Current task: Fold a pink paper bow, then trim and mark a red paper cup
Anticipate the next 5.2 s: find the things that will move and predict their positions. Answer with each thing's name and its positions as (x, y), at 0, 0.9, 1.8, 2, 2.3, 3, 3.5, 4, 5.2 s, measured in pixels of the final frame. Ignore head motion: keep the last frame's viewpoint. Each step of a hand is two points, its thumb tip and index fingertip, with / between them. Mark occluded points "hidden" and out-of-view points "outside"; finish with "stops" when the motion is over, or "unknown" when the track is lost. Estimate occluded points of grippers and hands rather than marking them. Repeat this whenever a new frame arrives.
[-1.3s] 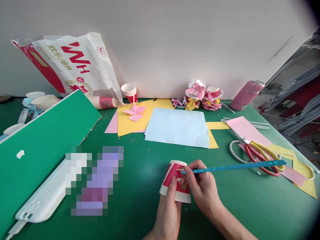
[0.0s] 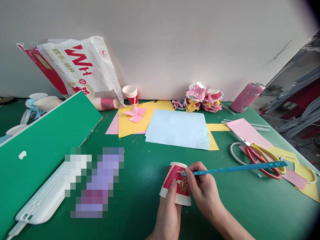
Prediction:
long blue pen: (234, 169) (230, 169) (232, 169) (235, 168) (231, 169) (226, 202) (221, 203) (251, 187) (237, 178)
left hand: (173, 178)/(178, 171) (173, 177)/(178, 169) (172, 177)/(178, 170) (172, 177)/(176, 170) (171, 176)/(177, 169) (174, 176)/(178, 169) (183, 184)/(181, 176) (175, 178)/(176, 171) (179, 179)/(180, 171)
right hand: (186, 170)/(189, 178) (184, 171)/(186, 177) (184, 170)/(187, 178) (188, 172)/(191, 180) (185, 170)/(188, 178) (201, 161)/(197, 157) (192, 165)/(190, 161) (204, 165)/(192, 163) (187, 173)/(188, 180)

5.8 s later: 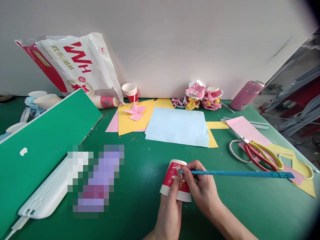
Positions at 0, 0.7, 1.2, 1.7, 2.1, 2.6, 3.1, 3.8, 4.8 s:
long blue pen: (236, 174) (229, 169) (234, 166) (234, 167) (230, 167) (231, 165) (226, 164) (229, 163) (267, 202)
left hand: (176, 175)/(178, 167) (175, 175)/(178, 167) (175, 176)/(177, 169) (175, 175)/(178, 168) (175, 175)/(178, 168) (175, 175)/(178, 169) (174, 174)/(178, 167) (175, 175)/(177, 169) (172, 172)/(170, 169)
right hand: (184, 169)/(186, 177) (183, 167)/(184, 176) (189, 167)/(190, 175) (187, 168)/(188, 176) (185, 167)/(187, 176) (187, 167)/(190, 176) (183, 166)/(185, 174) (187, 166)/(189, 174) (229, 172)/(218, 168)

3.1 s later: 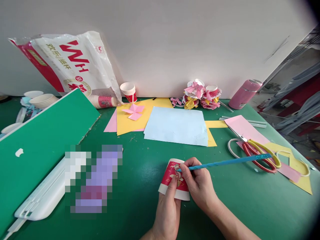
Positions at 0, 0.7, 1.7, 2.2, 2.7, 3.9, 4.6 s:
long blue pen: (225, 163) (227, 162) (264, 199) (282, 195) (302, 191) (250, 172) (232, 159)
left hand: (173, 173)/(177, 166) (174, 174)/(176, 169) (170, 171)/(169, 168) (175, 171)/(176, 168) (176, 170)/(178, 167) (173, 169)/(173, 165) (173, 168)/(177, 161)
right hand: (182, 166)/(184, 173) (186, 165)/(187, 173) (226, 171)/(216, 166) unknown

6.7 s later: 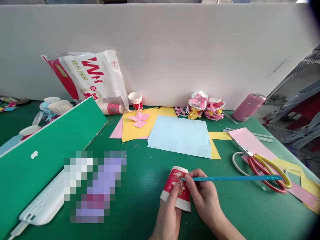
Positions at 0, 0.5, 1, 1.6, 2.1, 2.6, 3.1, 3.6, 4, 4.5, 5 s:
red paper cup: (178, 188) (178, 188) (178, 187) (177, 187) (177, 187) (177, 186) (185, 193) (179, 190) stops
long blue pen: (231, 179) (237, 177) (235, 178) (232, 178) (234, 175) (234, 173) (232, 217) (228, 215) (242, 185) (239, 181) (237, 181)
right hand: (186, 177)/(186, 184) (190, 177)/(192, 184) (188, 176)/(189, 184) (187, 177)/(188, 183) (189, 176)/(191, 183) (195, 173)/(195, 180) (197, 172)/(192, 168) (202, 168)/(196, 161) (195, 177)/(191, 181) (190, 175)/(193, 183) (188, 176)/(191, 183)

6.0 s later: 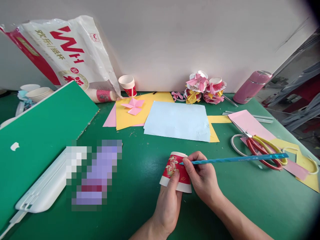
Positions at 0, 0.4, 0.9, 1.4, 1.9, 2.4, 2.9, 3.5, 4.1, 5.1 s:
long blue pen: (234, 159) (240, 157) (240, 156) (242, 164) (236, 164) (238, 167) (241, 163) (233, 163) (241, 157) (254, 194)
left hand: (176, 167)/(180, 159) (176, 167)/(181, 161) (176, 167)/(180, 160) (175, 167)/(178, 162) (175, 167)/(179, 161) (175, 167)/(178, 160) (174, 167)/(179, 161) (174, 167)/(177, 159) (173, 167)/(175, 161) (174, 169)/(177, 165)
right hand: (185, 160)/(188, 166) (188, 160)/(191, 167) (187, 159)/(190, 167) (194, 159)/(193, 162) (188, 162)/(189, 166) (185, 162)/(186, 167) (188, 161)/(191, 168) (184, 161)/(186, 167) (201, 153)/(198, 157) (209, 152)/(197, 146)

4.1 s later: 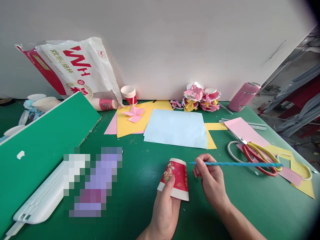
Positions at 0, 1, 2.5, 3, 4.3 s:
long blue pen: (235, 164) (249, 199) (234, 170) (241, 176) (238, 175)
left hand: (173, 174)/(175, 168) (173, 176)/(176, 172) (178, 176)/(182, 168) stops
right hand: (198, 160)/(196, 164) (206, 159)/(195, 153) (187, 168)/(187, 173) (187, 169)/(188, 176) (187, 169)/(186, 175)

